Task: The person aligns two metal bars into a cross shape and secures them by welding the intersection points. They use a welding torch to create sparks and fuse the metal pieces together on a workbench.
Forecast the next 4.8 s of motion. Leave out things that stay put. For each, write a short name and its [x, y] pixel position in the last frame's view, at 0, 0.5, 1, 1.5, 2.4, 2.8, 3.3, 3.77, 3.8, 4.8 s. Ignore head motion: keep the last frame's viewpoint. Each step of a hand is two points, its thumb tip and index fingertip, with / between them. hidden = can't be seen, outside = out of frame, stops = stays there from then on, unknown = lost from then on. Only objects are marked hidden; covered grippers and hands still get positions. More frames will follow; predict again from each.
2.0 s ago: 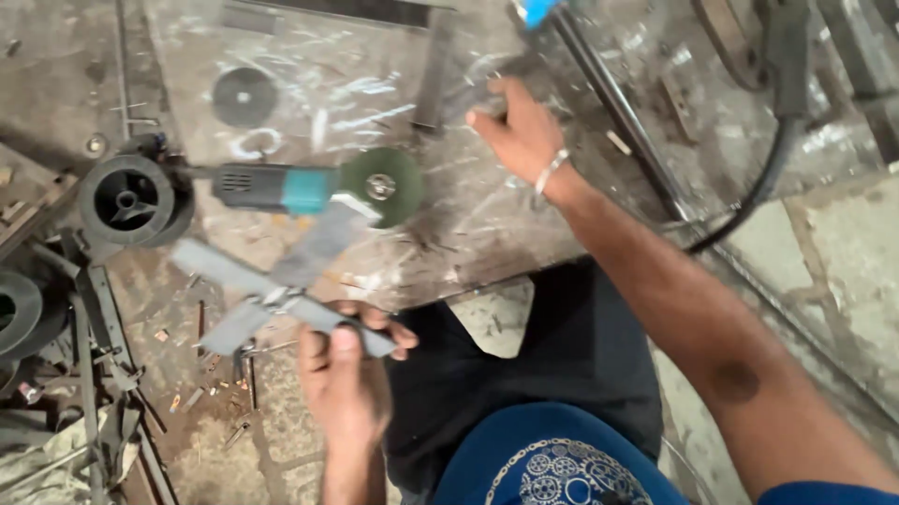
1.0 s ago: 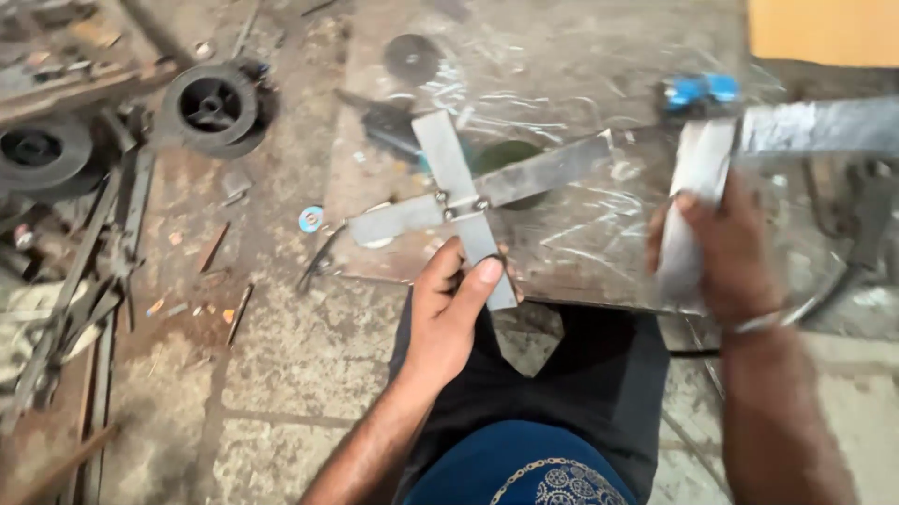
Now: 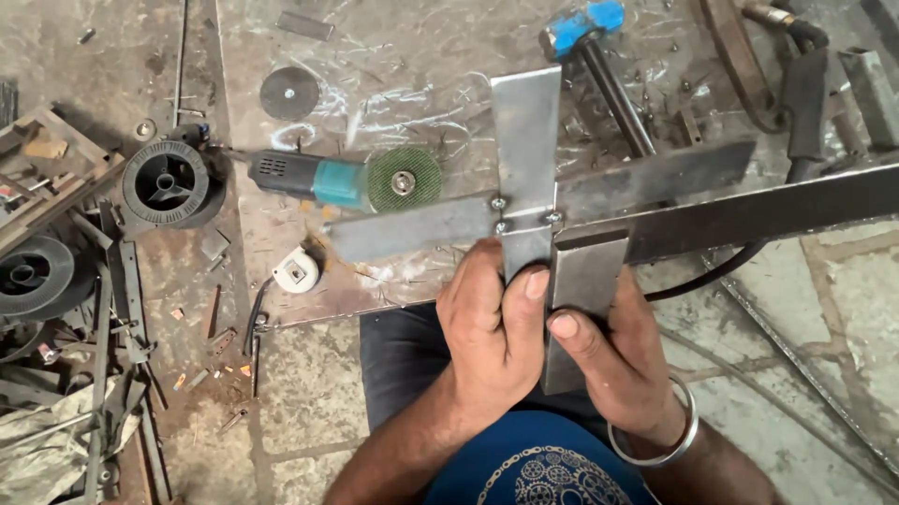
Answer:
welded steel flat-bar cross: [527, 216] [527, 224] [511, 237] [514, 218] [494, 212] [480, 133] [468, 125] [521, 172] [523, 188] [514, 238]
steel try square: [656, 233] [655, 239] [661, 242] [669, 240] [683, 240] [691, 257] [693, 262] [714, 258] [716, 258] [634, 217]
left hand: [538, 268]/[529, 257] [543, 278]/[531, 264] [536, 287]/[522, 278] [521, 236]/[531, 228] [498, 241]/[487, 231] [451, 176]/[422, 189] [443, 168]/[407, 183] [520, 209]/[502, 198] [525, 222]/[505, 214] [532, 252]/[527, 251]
right hand: [563, 316]/[562, 261] [562, 322]/[560, 263] [556, 325]/[559, 260] [601, 299]/[601, 279] [634, 283]/[638, 277] [635, 295]/[635, 285] [635, 299]/[635, 288] [650, 295]/[651, 287] [653, 295]/[654, 288] [619, 278]/[640, 235]

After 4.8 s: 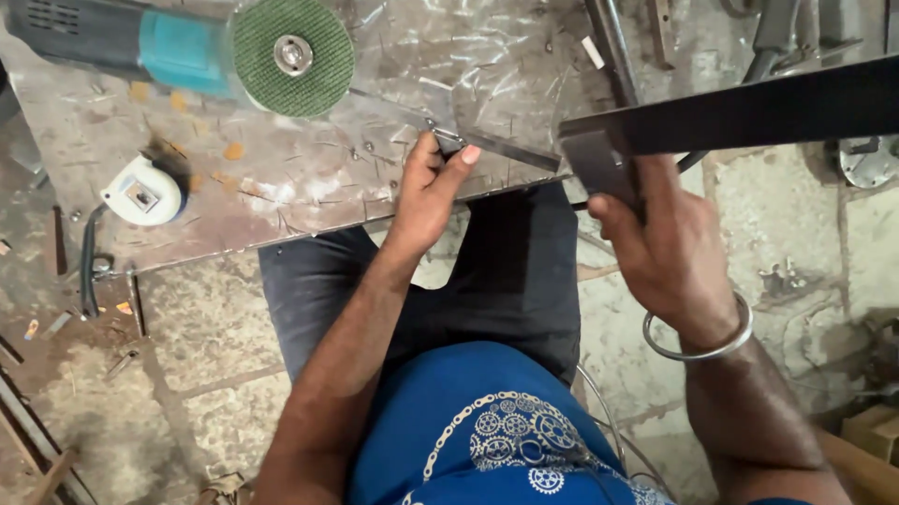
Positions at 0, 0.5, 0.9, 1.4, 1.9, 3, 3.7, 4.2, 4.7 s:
welded steel flat-bar cross: [448, 132] [456, 134] [463, 134] [455, 127] [458, 132] [549, 148] [539, 160] [509, 169] [507, 136]
steel try square: [657, 128] [662, 125] [656, 120] [669, 107] [687, 118] [680, 185] [687, 179] [665, 181] [659, 167]
left hand: [472, 151]/[464, 149] [481, 153]/[470, 158] [486, 154]/[465, 167] [478, 148]/[469, 152] [483, 152]/[474, 153] [573, 198]/[532, 225] [566, 209]/[527, 228] [546, 212]/[513, 230] [523, 187]/[509, 193]
right hand: [595, 197]/[625, 136] [601, 190]/[637, 126] [605, 185]/[638, 127] [606, 183]/[634, 127] [610, 183]/[637, 127] [578, 279]/[581, 206] [577, 279]/[583, 208] [567, 279]/[578, 194] [569, 266]/[570, 198]

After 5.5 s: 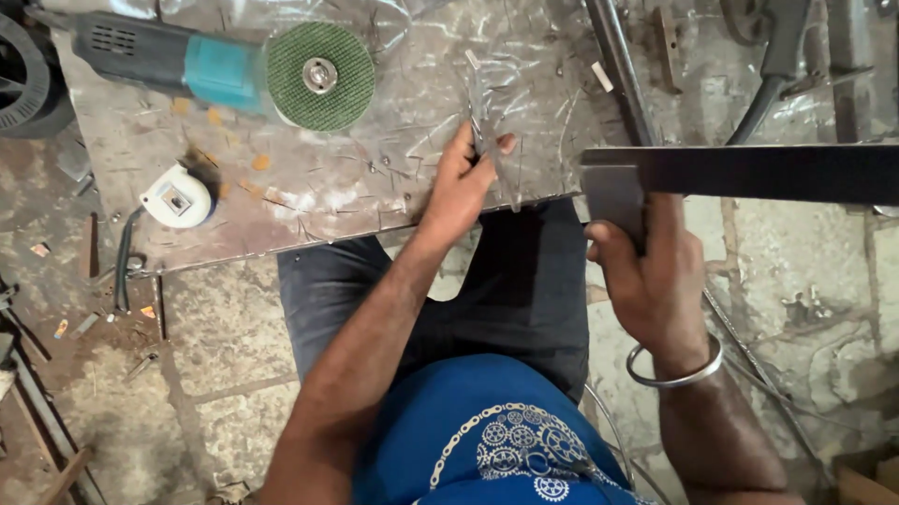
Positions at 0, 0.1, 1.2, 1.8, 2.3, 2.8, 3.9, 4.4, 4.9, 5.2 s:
welded steel flat-bar cross: [482, 133] [486, 134] [494, 122] [495, 122] [499, 121] [511, 115] [602, 159] [585, 170] [558, 180] [586, 178]
steel try square: [671, 170] [655, 170] [642, 183] [632, 195] [665, 189] [743, 211] [735, 212] [729, 208] stops
left hand: [509, 144]/[507, 135] [509, 146]/[507, 132] [512, 141]/[510, 130] [513, 141]/[508, 130] [515, 143]/[508, 130] [539, 156]/[535, 164] [615, 235]/[608, 220] [606, 219]/[585, 187] [588, 232]/[565, 222] [605, 228]/[584, 203]
right hand: [601, 222]/[635, 169] [590, 220]/[628, 162] [579, 228]/[611, 180] [580, 232]/[611, 188] [595, 230]/[629, 182] [643, 243]/[646, 228] [606, 279]/[615, 221] [599, 281]/[615, 211] stops

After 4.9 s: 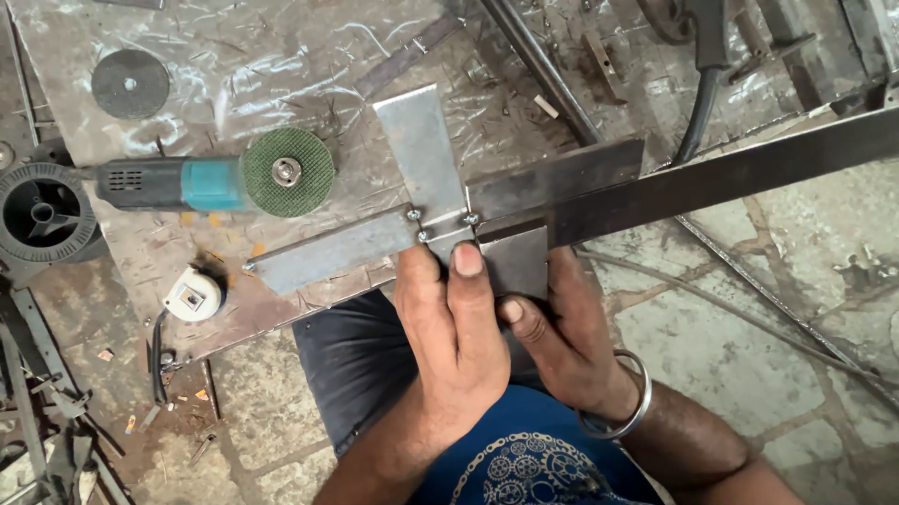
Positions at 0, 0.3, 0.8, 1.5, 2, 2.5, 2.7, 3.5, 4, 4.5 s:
welded steel flat-bar cross: [442, 222] [444, 220] [445, 221] [391, 214] [425, 226] [455, 224] [451, 226] [441, 222] [439, 216] [435, 217]
steel try square: [579, 219] [584, 215] [585, 216] [595, 145] [555, 12] [575, 64] [586, 92] stops
black MIG welding torch: [711, 32] [711, 32] [711, 32] [711, 32] [711, 32] [711, 32] [711, 32] [711, 32] [740, 48] [794, 104]
left hand: [471, 259]/[464, 254] [471, 253]/[467, 236] [478, 254]/[469, 264] [431, 236]/[439, 217] [417, 259]/[400, 220] [430, 254]/[449, 204] [442, 262]/[436, 193] [437, 252]/[418, 195] [440, 244]/[424, 213] [445, 244]/[429, 218]
right hand: [510, 304]/[516, 229] [516, 303]/[520, 231] [517, 300]/[520, 229] [547, 237]/[544, 199] [564, 86]/[577, 52] unknown

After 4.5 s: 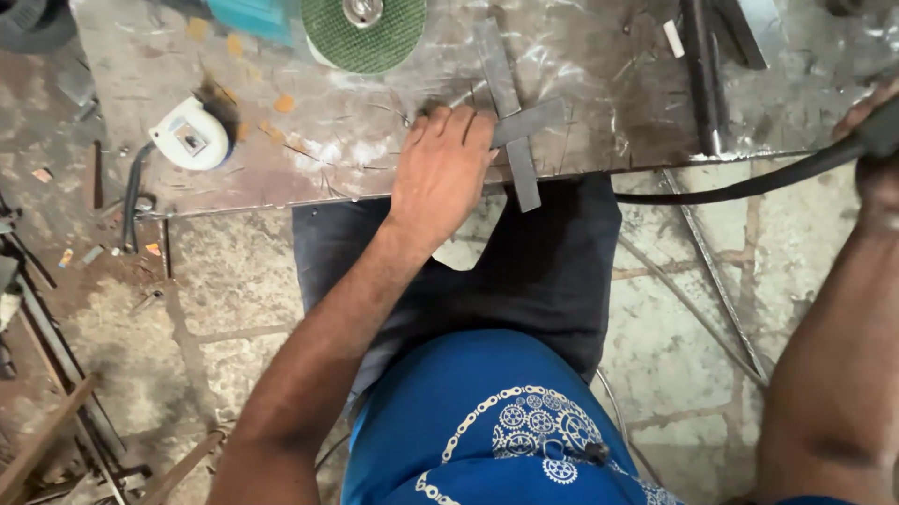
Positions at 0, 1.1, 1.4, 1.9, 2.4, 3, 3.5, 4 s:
welded steel flat-bar cross: [513, 126] [487, 137] stops
black MIG welding torch: [881, 129] [572, 247] [506, 234] [498, 232] [496, 227] [511, 229] [520, 226] [526, 227]
left hand: [493, 160]/[488, 121] [628, 300]/[631, 210] [633, 306]/[639, 221] [634, 306]/[639, 218] [633, 306]/[637, 217] [641, 305]/[646, 215] [645, 306]/[655, 217] [647, 313]/[661, 219]
right hand: outside/[878, 125] [666, 265]/[665, 284] [658, 260]/[651, 259] [656, 257]/[651, 257] [652, 256]/[643, 252] [659, 258]/[657, 263] [677, 253]/[660, 241] [671, 257]/[663, 251]

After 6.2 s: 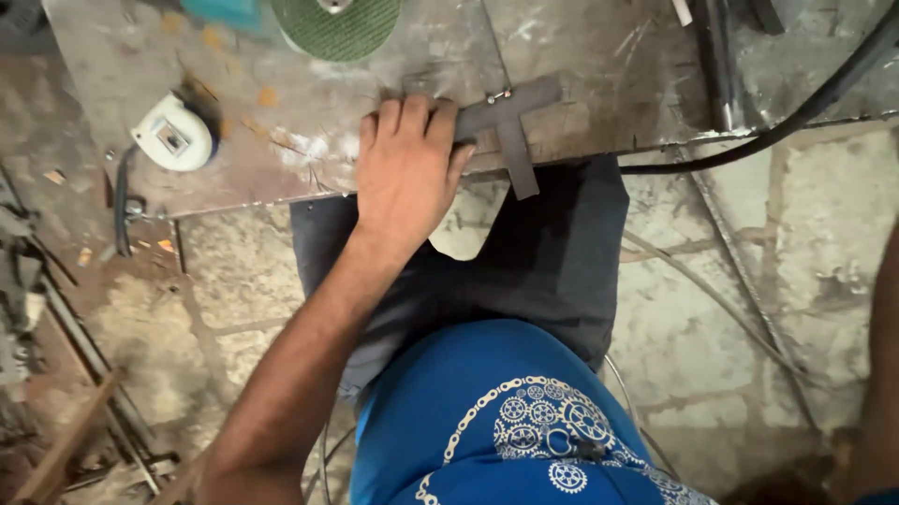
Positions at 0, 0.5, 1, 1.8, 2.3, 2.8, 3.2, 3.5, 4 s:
welded steel flat-bar cross: [504, 109] [554, 114] outside hidden hidden hidden hidden hidden hidden
black MIG welding torch: hidden hidden outside [896, 26] [889, 14] outside outside outside outside
left hand: [469, 152]/[449, 105] [501, 157]/[467, 122] [468, 84]/[508, 100] outside/[399, 83] outside/[305, 94] outside/[278, 73] outside/[278, 71] outside/[301, 77] outside

